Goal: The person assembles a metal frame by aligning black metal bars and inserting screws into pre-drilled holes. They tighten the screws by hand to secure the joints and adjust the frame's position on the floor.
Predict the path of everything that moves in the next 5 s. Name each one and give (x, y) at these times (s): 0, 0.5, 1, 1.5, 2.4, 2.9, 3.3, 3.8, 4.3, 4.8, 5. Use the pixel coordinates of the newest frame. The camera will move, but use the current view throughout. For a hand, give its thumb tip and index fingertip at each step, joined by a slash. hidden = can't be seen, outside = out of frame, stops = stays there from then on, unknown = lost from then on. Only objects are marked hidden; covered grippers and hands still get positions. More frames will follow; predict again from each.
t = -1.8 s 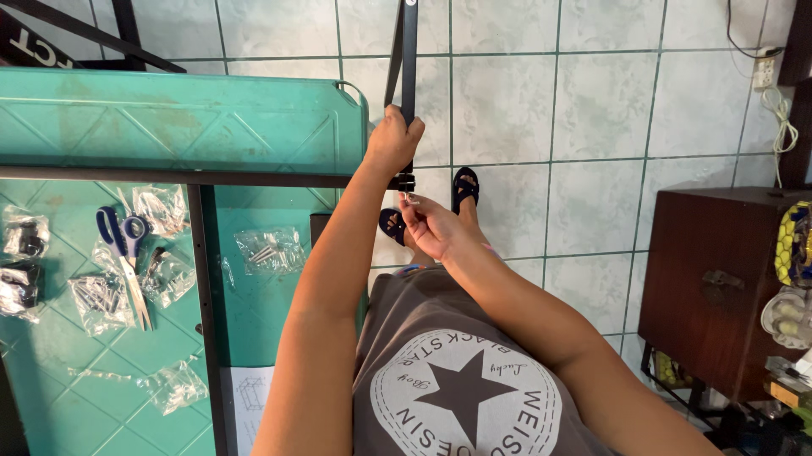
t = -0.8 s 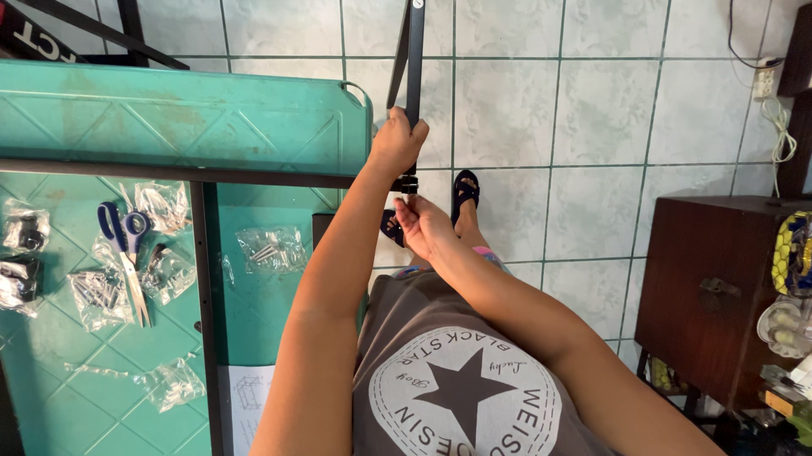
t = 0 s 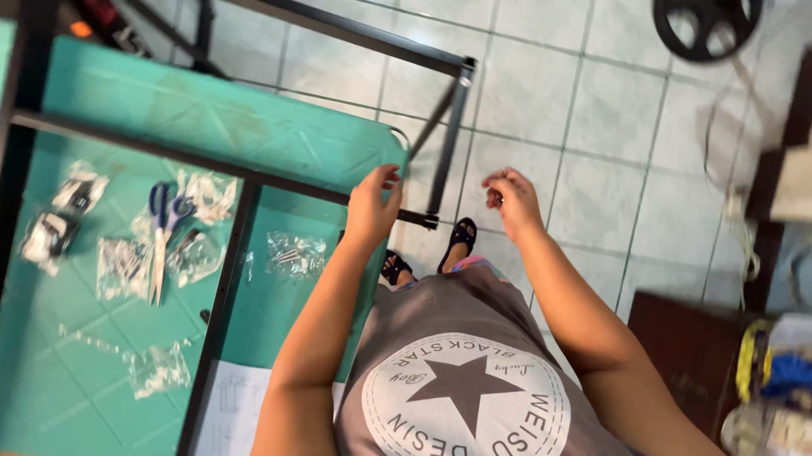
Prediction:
black metal frame: (254, 179) (256, 176) (266, 184) (268, 167) (306, 22) outside outside outside outside outside outside
left hand: (398, 186)/(395, 169) (293, 199)/(281, 199) (256, 242)/(234, 229) (246, 233)/(240, 214) (287, 80)/(285, 59) (302, 11)/outside outside outside (477, 17)/(469, 26) outside/(463, 6) outside
right hand: (492, 181)/(490, 183) (392, 57)/(390, 66) (350, 49)/(353, 30) (358, 31)/(368, 25) outside outside outside outside outside outside outside

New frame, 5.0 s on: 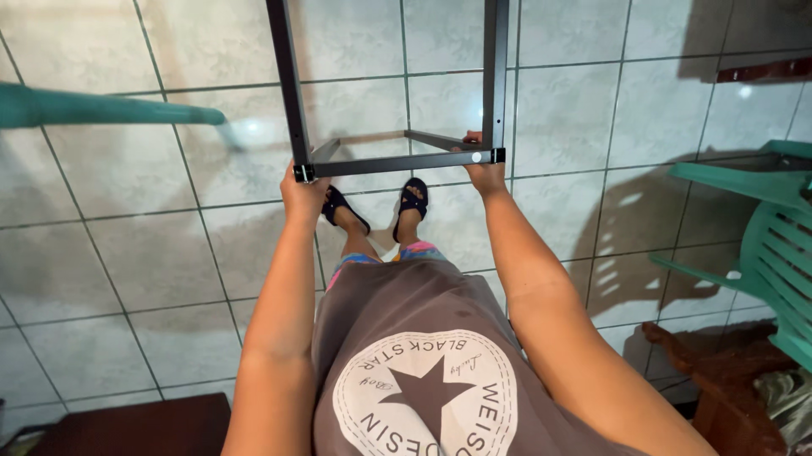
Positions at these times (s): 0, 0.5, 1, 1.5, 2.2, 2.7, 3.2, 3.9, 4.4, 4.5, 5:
small silver hex key: hidden hidden hidden hidden (278, 211) (287, 199) (302, 182) (304, 176) (309, 171) (311, 170) (301, 171)
silver screw: hidden hidden hidden hidden hidden (295, 188) (310, 173) (312, 172) (317, 170) (318, 169) (309, 171)
left hand: (330, 170)/(310, 151) (325, 168)/(313, 156) (323, 167)/(311, 154) (303, 184)/(294, 170) (276, 200)/(285, 200) (291, 186)/(303, 184) (302, 180)/(308, 181) (303, 172)/(314, 184) (307, 166)/(303, 174) (308, 166)/(305, 174) (293, 153)/(303, 154)
right hand: (453, 151)/(465, 137) (463, 150)/(469, 139) (457, 156)/(473, 136) (395, 212)/(387, 208) (295, 208)/(305, 197) (288, 211)/(290, 207) (326, 176)/(325, 168) (325, 181)/(324, 163) (318, 185)/(313, 154) (297, 200)/(298, 163) (273, 144)/(285, 143)

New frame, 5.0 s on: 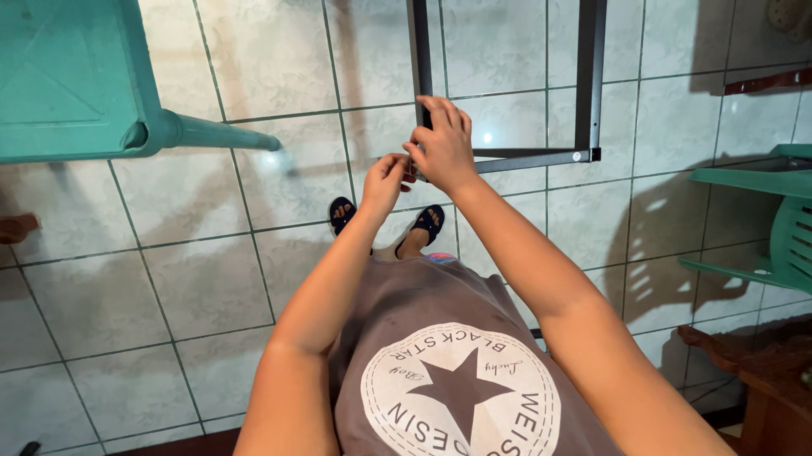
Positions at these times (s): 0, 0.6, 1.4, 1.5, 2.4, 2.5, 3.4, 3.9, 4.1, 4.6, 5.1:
small silver hex key: (413, 175) (411, 175) (408, 182) (409, 181) (416, 176) (417, 176) (413, 181) (412, 176) (411, 168) (410, 154) (402, 179)
left hand: (405, 159)/(412, 160) (406, 176)/(413, 163) (409, 179)/(417, 181) (409, 179)/(418, 179) (420, 176)/(428, 178) (419, 176)/(427, 180) (414, 178)/(420, 183) (409, 173)/(409, 174) (408, 166)/(412, 170) (414, 161)/(412, 155) (410, 178)/(412, 169)
right hand: (406, 148)/(417, 146) (469, 171)/(462, 160) (453, 196)/(455, 181) (468, 181)/(464, 177) (482, 162)/(471, 170) (481, 162)/(470, 170) (476, 159)/(446, 165) (476, 159)/(441, 165) (475, 158)/(439, 167) (476, 158)/(443, 162) (476, 159)/(447, 164)

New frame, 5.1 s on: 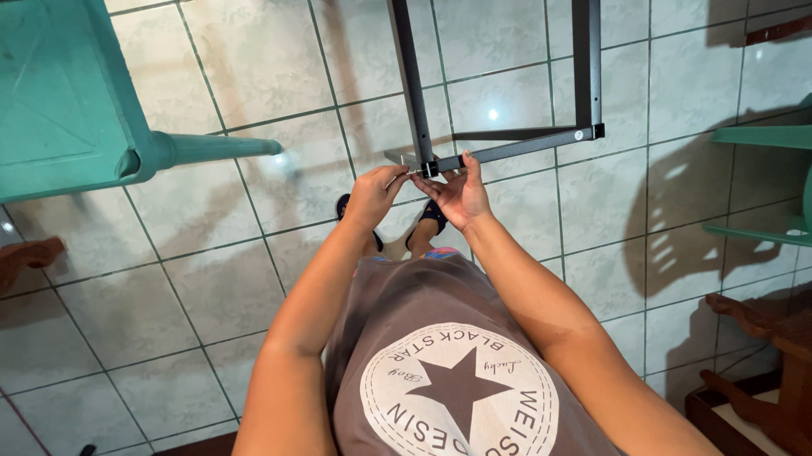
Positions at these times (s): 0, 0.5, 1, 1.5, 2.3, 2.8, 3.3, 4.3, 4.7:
small silver hex key: (397, 179) (409, 177) (402, 153) (405, 171) (407, 177) (411, 168) (411, 177) (404, 147) (413, 171)
left hand: (405, 177)/(406, 167) (404, 167)/(406, 169) (402, 162)/(411, 169) (403, 166)/(406, 174) (409, 177)/(410, 175) (407, 171)/(400, 154) (409, 183)/(415, 167) (402, 158)/(410, 145) (414, 180)/(418, 172)

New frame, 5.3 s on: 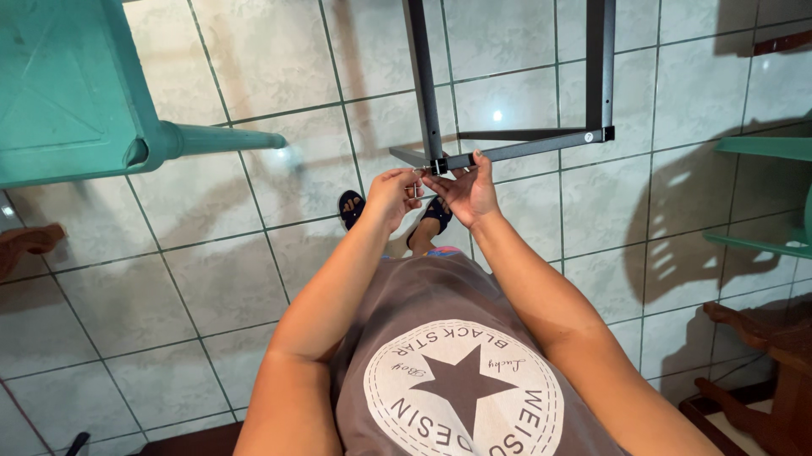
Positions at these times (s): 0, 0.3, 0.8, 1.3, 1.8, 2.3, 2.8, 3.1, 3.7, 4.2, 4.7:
small silver hex key: (416, 186) (416, 171) (418, 169) (421, 175) (420, 171) (423, 175) (430, 173) (423, 169) (427, 172) stops
left hand: (416, 175)/(418, 174) (412, 171)/(414, 163) (415, 174)/(417, 154) (420, 173)/(425, 173) (435, 170)/(419, 148) (429, 179)/(426, 157) (432, 181)/(434, 159) (427, 173)/(434, 157) (430, 173)/(428, 166) (429, 167)/(429, 163) (433, 170)/(433, 171)

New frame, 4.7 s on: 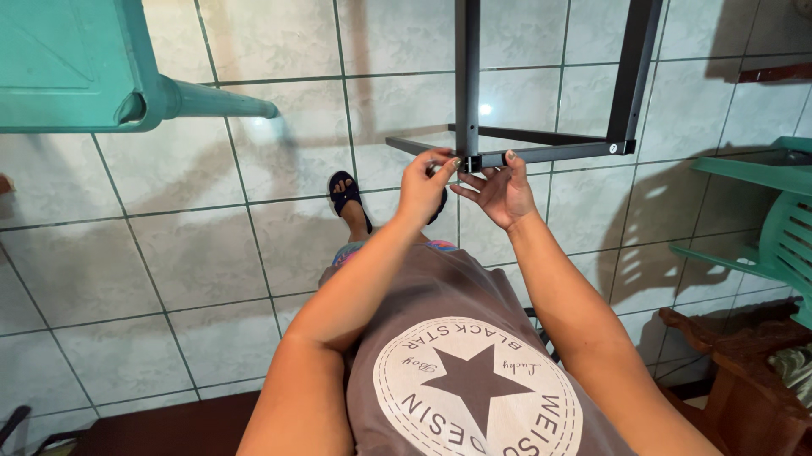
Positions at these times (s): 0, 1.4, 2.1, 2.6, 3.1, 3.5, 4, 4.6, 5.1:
black metal frame: (467, 66) outside outside outside outside outside stops
left hand: (454, 163)/(453, 163) (436, 146)/(445, 154) (482, 161)/(468, 144) (477, 157)/(461, 150) (482, 163)/(461, 148) (499, 169)/(474, 154) stops
right hand: (512, 151)/(478, 156) (490, 163)/(451, 159) (464, 179)/(448, 169) (424, 153)/(422, 155) (431, 162)/(428, 158) (452, 161)/(449, 159) (453, 166)/(451, 157) (447, 161)/(443, 162) (451, 161)/(449, 157)

